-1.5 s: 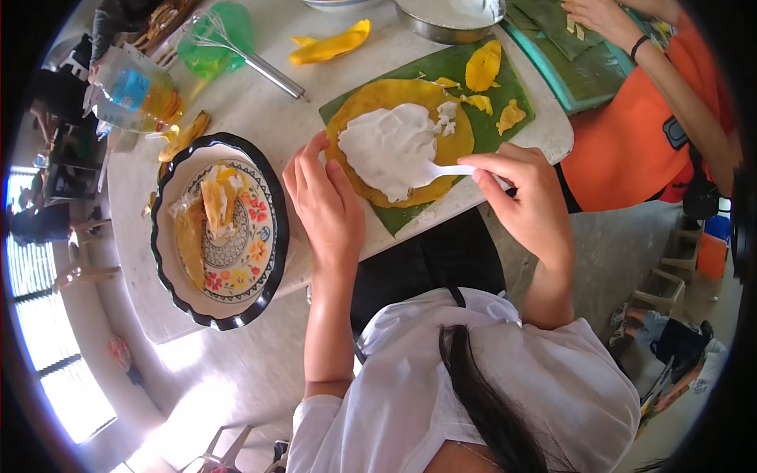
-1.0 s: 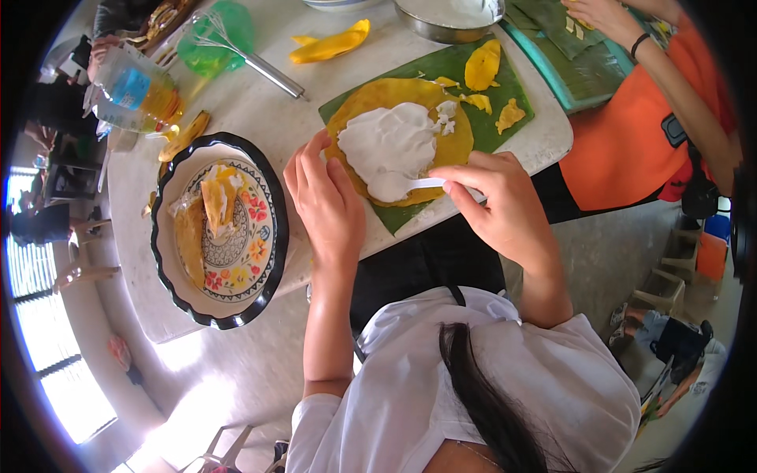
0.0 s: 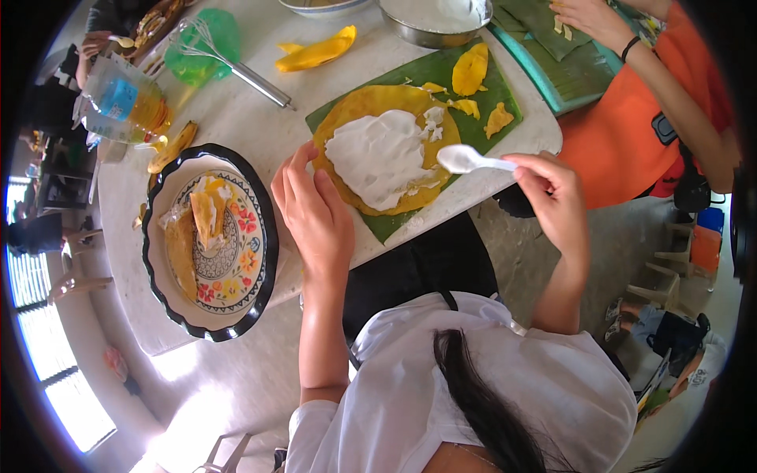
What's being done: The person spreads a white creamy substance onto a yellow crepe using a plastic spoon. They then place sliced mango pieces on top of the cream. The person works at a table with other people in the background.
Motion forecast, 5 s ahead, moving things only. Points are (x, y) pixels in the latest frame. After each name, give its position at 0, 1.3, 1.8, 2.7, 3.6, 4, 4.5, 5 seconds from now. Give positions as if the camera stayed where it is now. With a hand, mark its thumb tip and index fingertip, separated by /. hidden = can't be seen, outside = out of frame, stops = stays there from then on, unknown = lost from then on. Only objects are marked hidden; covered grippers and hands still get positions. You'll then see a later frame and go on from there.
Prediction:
white plastic spoon: (483, 162) outside (452, 113) (461, 136) (435, 122) (449, 124) (438, 120) (438, 151)
right hand: (518, 171)/(508, 159) outside (501, 131)/(488, 113) (495, 150)/(491, 139) (464, 138)/(463, 130) (478, 145)/(476, 135) (470, 135)/(468, 129) (473, 160)/(469, 151)

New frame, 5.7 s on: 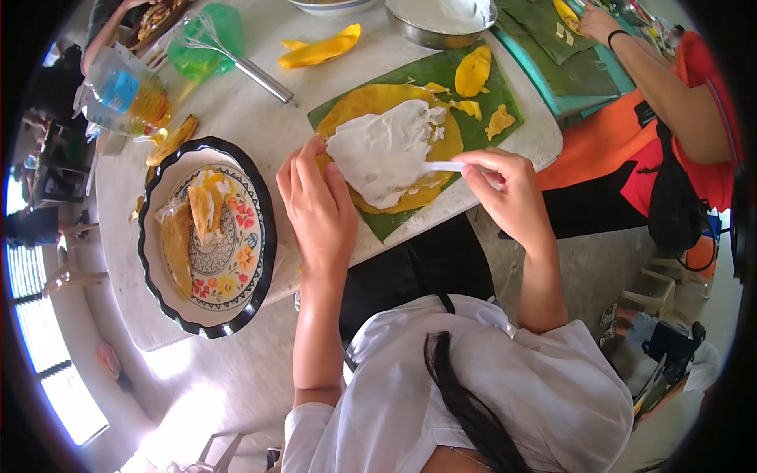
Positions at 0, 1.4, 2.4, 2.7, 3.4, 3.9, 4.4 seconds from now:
white plastic spoon: (429, 166) (424, 187) (445, 171) (462, 159) (484, 126) (462, 2) (448, 1)
right hand: (468, 168)/(461, 161) (461, 188)/(452, 181) (484, 178)/(477, 168) (498, 174)/(492, 164) (517, 142)/(514, 135) outside (474, 1)/outside

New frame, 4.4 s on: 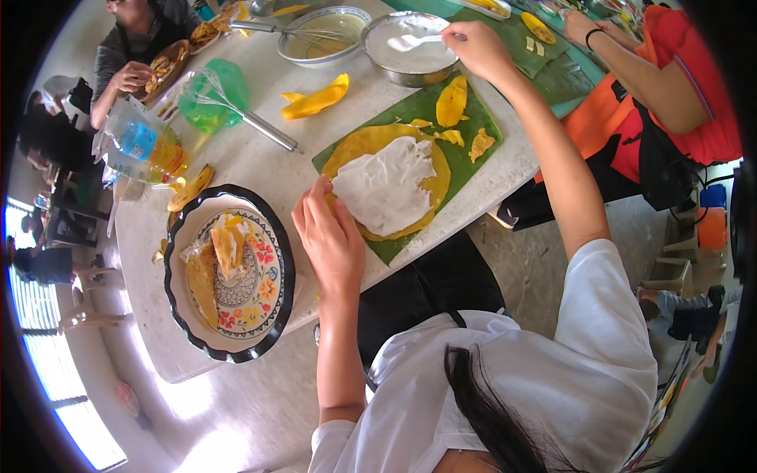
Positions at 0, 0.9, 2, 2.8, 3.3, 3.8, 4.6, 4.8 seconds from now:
white plastic spoon: (422, 39) (446, 156) (438, 163) (432, 172) (432, 174) (444, 158) (460, 183) (445, 176)
right hand: (445, 35)/(440, 33) (495, 177)/(479, 159) (478, 181)/(468, 162) (462, 187)/(461, 176) (461, 187)/(462, 178) (469, 173)/(470, 167) (488, 192)/(487, 184) (480, 192)/(479, 181)

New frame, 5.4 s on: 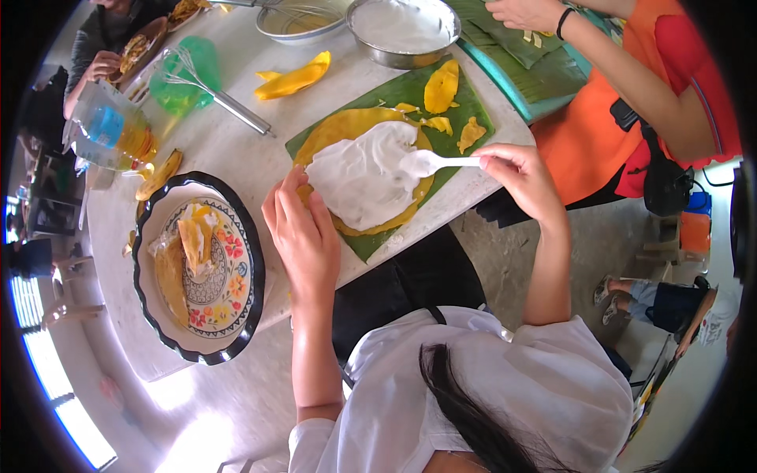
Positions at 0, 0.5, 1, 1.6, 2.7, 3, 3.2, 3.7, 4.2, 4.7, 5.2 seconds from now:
white plastic spoon: (446, 162) (437, 176) (438, 166) (459, 138) (448, 152) (453, 142) (454, 142) (432, 151) (418, 172) (414, 185) (406, 182)
right hand: (477, 165)/(470, 161) (475, 161)/(468, 160) (475, 157)/(468, 156) (491, 140)/(484, 142) (486, 151)/(480, 154) (490, 144)/(484, 147) (489, 140)/(483, 143) (463, 151)/(458, 155) (458, 159)/(454, 160) (454, 173)/(450, 175) (443, 172)/(439, 174)

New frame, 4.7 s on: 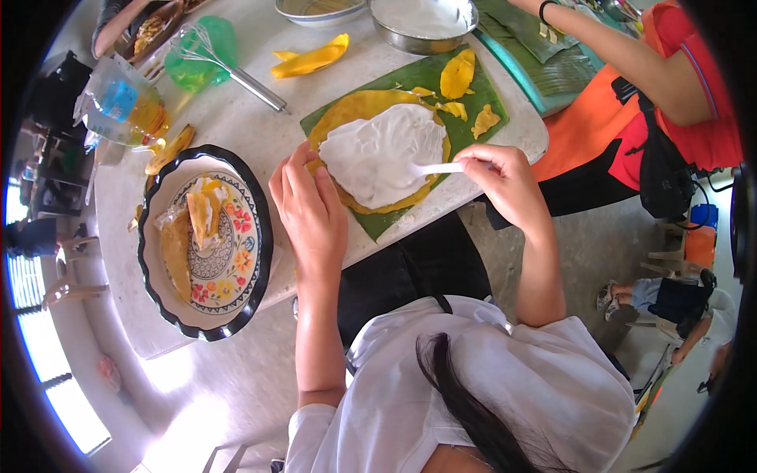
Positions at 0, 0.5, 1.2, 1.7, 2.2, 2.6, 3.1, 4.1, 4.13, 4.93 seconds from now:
white plastic spoon: (426, 169) (419, 164) (400, 165) (388, 146) (395, 151) (428, 142) (431, 119) (459, 26) stops
left hand: (317, 169)/(308, 145) (315, 172)/(307, 148) (305, 176)/(296, 151) (302, 179)/(294, 150) (299, 178)/(295, 152) (302, 180)/(295, 153) (303, 180)/(298, 153) (355, 111)/(366, 80) (362, 99)/(376, 72) (370, 108)/(370, 93)
right hand: (466, 159)/(462, 162) (455, 158)/(451, 159) (421, 151)/(418, 153) (397, 135)/(395, 136) (414, 142)/(413, 143) (468, 137)/(465, 139) (478, 122)/(472, 118) (456, 140)/(457, 118) stops

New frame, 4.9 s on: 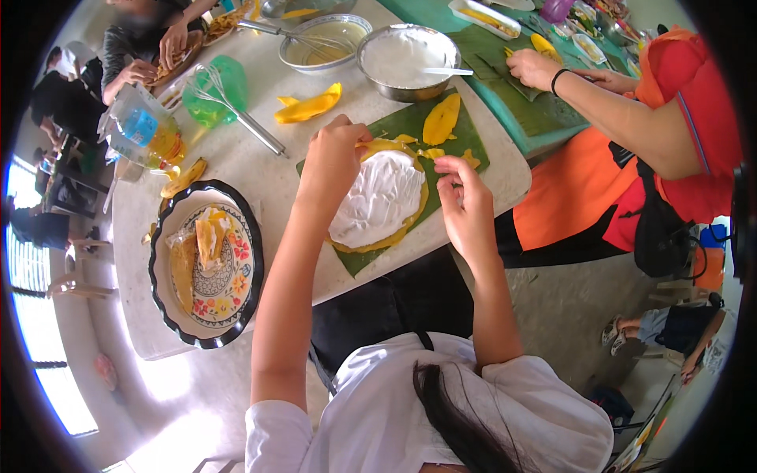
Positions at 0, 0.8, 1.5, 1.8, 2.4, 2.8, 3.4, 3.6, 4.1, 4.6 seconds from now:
round yellow crepe with cream: (371, 196) (370, 196) (370, 194) (368, 193) (362, 195) (357, 196) (354, 196) (354, 195) stops
left hand: (361, 151)/(362, 138) (361, 150)/(362, 140) (360, 139)/(363, 130) (358, 134)/(362, 127) (344, 140)/(354, 125) (298, 211)/(303, 187) (300, 217)/(280, 191) (301, 217)/(279, 188) (309, 218)/(275, 189) (306, 218)/(271, 189)
right hand: (441, 180)/(440, 159) (422, 155)/(418, 142) (416, 151)/(416, 151) (407, 147)/(409, 147) (389, 151)/(390, 152) (386, 151)/(389, 151) (382, 157)/(384, 156) (387, 153)/(388, 151) (391, 149)/(392, 151) (397, 149)/(398, 151)

